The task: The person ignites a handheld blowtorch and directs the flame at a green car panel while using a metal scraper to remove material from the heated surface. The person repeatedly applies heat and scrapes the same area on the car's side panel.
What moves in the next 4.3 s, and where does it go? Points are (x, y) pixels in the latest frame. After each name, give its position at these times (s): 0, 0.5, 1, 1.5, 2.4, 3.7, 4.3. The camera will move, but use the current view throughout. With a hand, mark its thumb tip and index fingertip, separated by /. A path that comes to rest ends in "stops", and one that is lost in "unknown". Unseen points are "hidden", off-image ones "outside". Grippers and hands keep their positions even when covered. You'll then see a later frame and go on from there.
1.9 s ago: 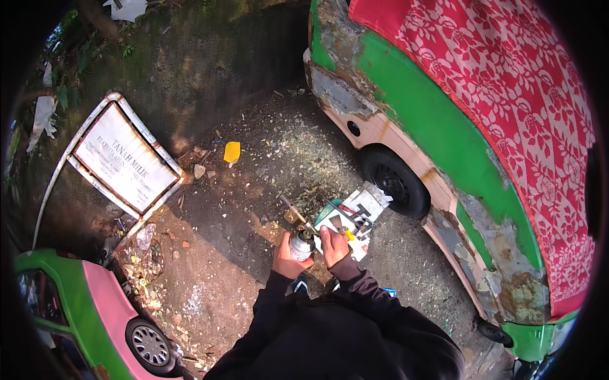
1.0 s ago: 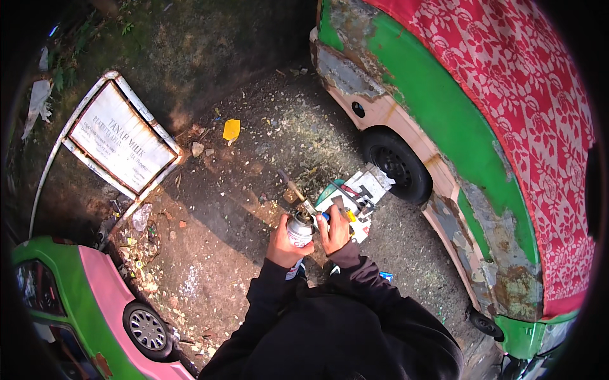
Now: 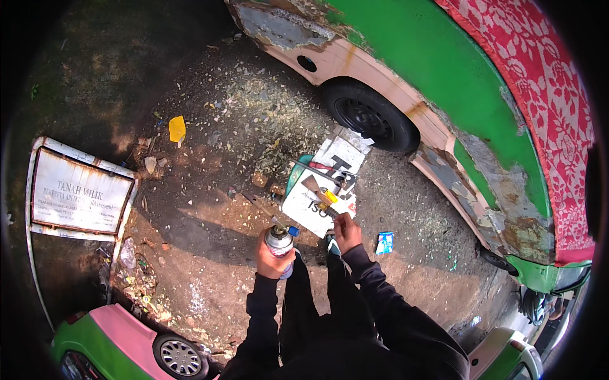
gas canister blowtorch: (279, 239) (285, 231) (285, 232) (281, 241) (268, 277) (283, 242) (273, 250)
small lighter: hidden (339, 180) (339, 180) (337, 186) (291, 202) (341, 183) hidden
left hand: (293, 249)/(278, 230) (296, 240)/(284, 223) (295, 241)/(283, 223) (290, 255)/(279, 231) (275, 295)/(263, 267) (294, 256)/(280, 233) (291, 256)/(262, 241)
right hand: (336, 221)/(338, 220) (327, 201)/(329, 196) (329, 197)/(332, 190) (335, 189)/(341, 184) (297, 196)/(294, 192) (331, 198)/(335, 190) (305, 248)/(302, 233)

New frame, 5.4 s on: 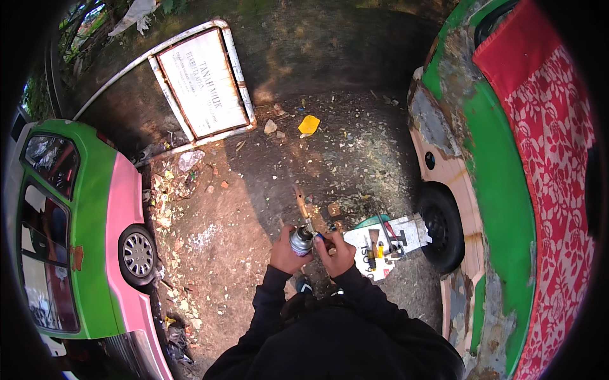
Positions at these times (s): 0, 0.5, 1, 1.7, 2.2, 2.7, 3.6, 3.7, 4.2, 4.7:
gas canister blowtorch: (303, 238) (306, 237) (312, 237) (320, 236) (323, 238) (326, 239) (342, 256) (342, 257) (346, 258) (349, 257)
left hand: (312, 253)/(295, 229) (314, 252)/(299, 226) (319, 251)/(305, 225) (325, 251)/(314, 225) (329, 253)/(317, 227) (331, 255)/(321, 229) (347, 265)/(342, 249) (347, 267)/(343, 250) (350, 268)/(347, 251) (353, 267)/(350, 249)
right hand: (317, 240)/(324, 239) (322, 237)/(329, 240) (325, 240)/(333, 240) (333, 239)/(342, 242) (336, 242)/(346, 245) (342, 243)/(348, 245) (370, 262)/(374, 260) (367, 263)/(373, 260) (362, 266)/(371, 261) (367, 258)/(374, 255)

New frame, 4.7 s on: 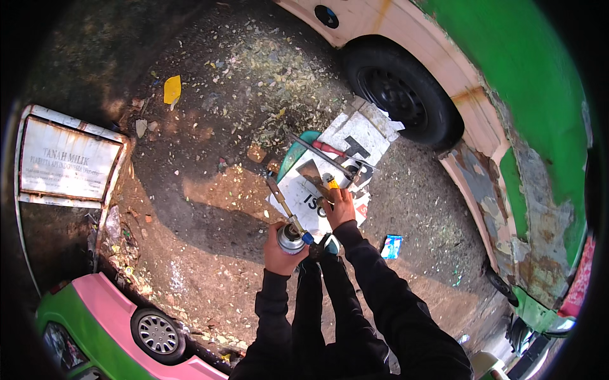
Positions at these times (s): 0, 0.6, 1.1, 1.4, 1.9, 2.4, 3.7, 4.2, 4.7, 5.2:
gas canister blowtorch: (292, 237) (273, 241) (214, 247) (162, 184) (97, 113) (123, 38) (125, 196) (231, 247) (290, 251) (298, 243)
wide metal scraper: (313, 177) (315, 175) (286, 190) (237, 154) (171, 59) outside (192, 128) (339, 177) (329, 184) (319, 184)
left hand: (308, 244)/(286, 225) (294, 250)/(266, 229) (243, 261)/(198, 227) (175, 204)/(159, 163) (96, 123)/(107, 97) (123, 44)/(136, 32) (134, 221)/(133, 188) (252, 256)/(233, 235) (311, 257)/(285, 238) (316, 246)/(295, 233)
right hand: (325, 202)/(331, 192) (319, 190)/(327, 186) (310, 193)/(306, 201) (260, 163)/(260, 172) (204, 77)/(199, 88) outside/(210, 10) (234, 169)/(238, 168) (341, 204)/(354, 191) (334, 202)/(341, 192) (328, 216)/(335, 201)

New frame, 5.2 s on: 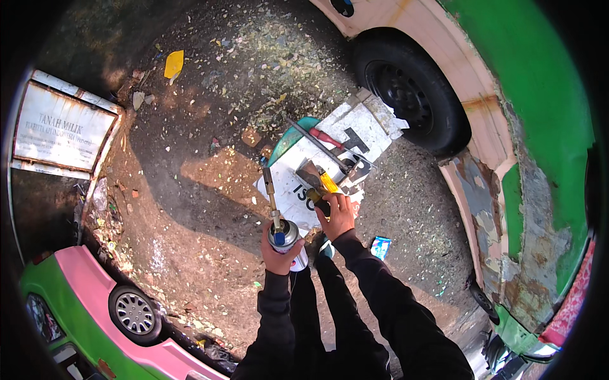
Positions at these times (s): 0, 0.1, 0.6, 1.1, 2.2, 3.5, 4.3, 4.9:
gas canister blowtorch: (283, 235) (284, 234) (271, 240) (222, 248) (253, 205) (241, 187) (132, 170) (127, 68)
red-handled screwdriver: (325, 139) (325, 139) (325, 139) (325, 139) (325, 139) (326, 148) (227, 124) (222, 57)
left hand: (301, 240)/(280, 223) (302, 240)/(281, 222) (294, 248)/(269, 226) (245, 263)/(226, 232) (269, 220)/(259, 198) (258, 207)/(251, 174) (141, 191)/(138, 156) (133, 82)/(136, 60)
right hand: (318, 209)/(327, 195) (315, 214)/(321, 196) (317, 212)/(323, 193) (289, 213)/(296, 180) (326, 173)/(335, 153) (331, 159)/(331, 140) (227, 131)/(220, 125) (227, 55)/(222, 50)

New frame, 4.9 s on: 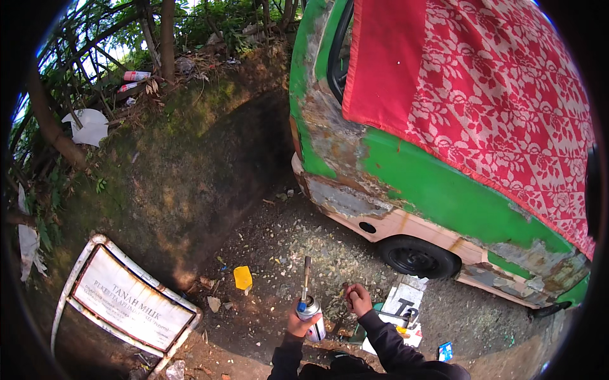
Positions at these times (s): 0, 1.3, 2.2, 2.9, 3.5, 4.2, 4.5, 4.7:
gas canister blowtorch: (307, 308) (299, 266) (304, 195) (312, 167) (317, 158) stops
red-handled screwdriver: (348, 295) (338, 235) (341, 161) (346, 140) (348, 134) (345, 131) stops
left hand: (320, 315)/(310, 303) (308, 275)/(303, 263) (312, 204)/(309, 191) (324, 173)/(316, 162) (330, 163)/(320, 152) stops
right hand: (351, 294)/(348, 293) (341, 246)/(338, 243) (343, 172)/(349, 163) (350, 150)/(353, 145) (351, 143)/(355, 138) (351, 142)/(352, 135) stops

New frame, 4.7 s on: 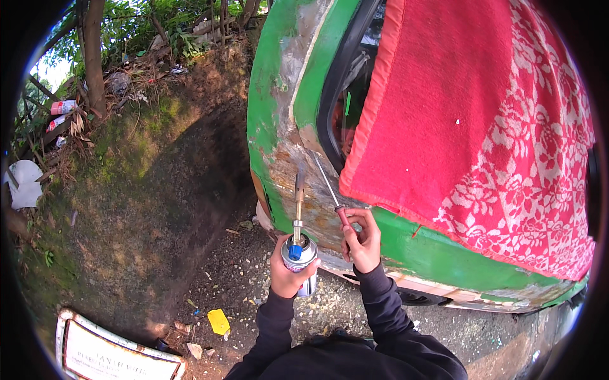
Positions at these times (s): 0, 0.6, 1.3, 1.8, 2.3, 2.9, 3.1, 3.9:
gas canister blowtorch: (299, 251) (302, 249) (300, 248) (291, 251) (284, 256) (288, 258) stops
red-handled screwdriver: (338, 207) (337, 204) (334, 206) (332, 206) (324, 204) (328, 210) (323, 204) (325, 204)
left hand: (320, 263)/(302, 240) (322, 262)/(304, 239) (321, 259)/(303, 238) (313, 259)/(294, 240) (306, 263)/(286, 245) (310, 265)/(290, 246) stops
right hand: (347, 226)/(348, 213) (345, 224)/(347, 211) (340, 226)/(344, 212) (336, 223)/(341, 216) (329, 222)/(333, 215) (331, 225)/(335, 219) (328, 223)/(333, 216) (327, 221)/(331, 213)

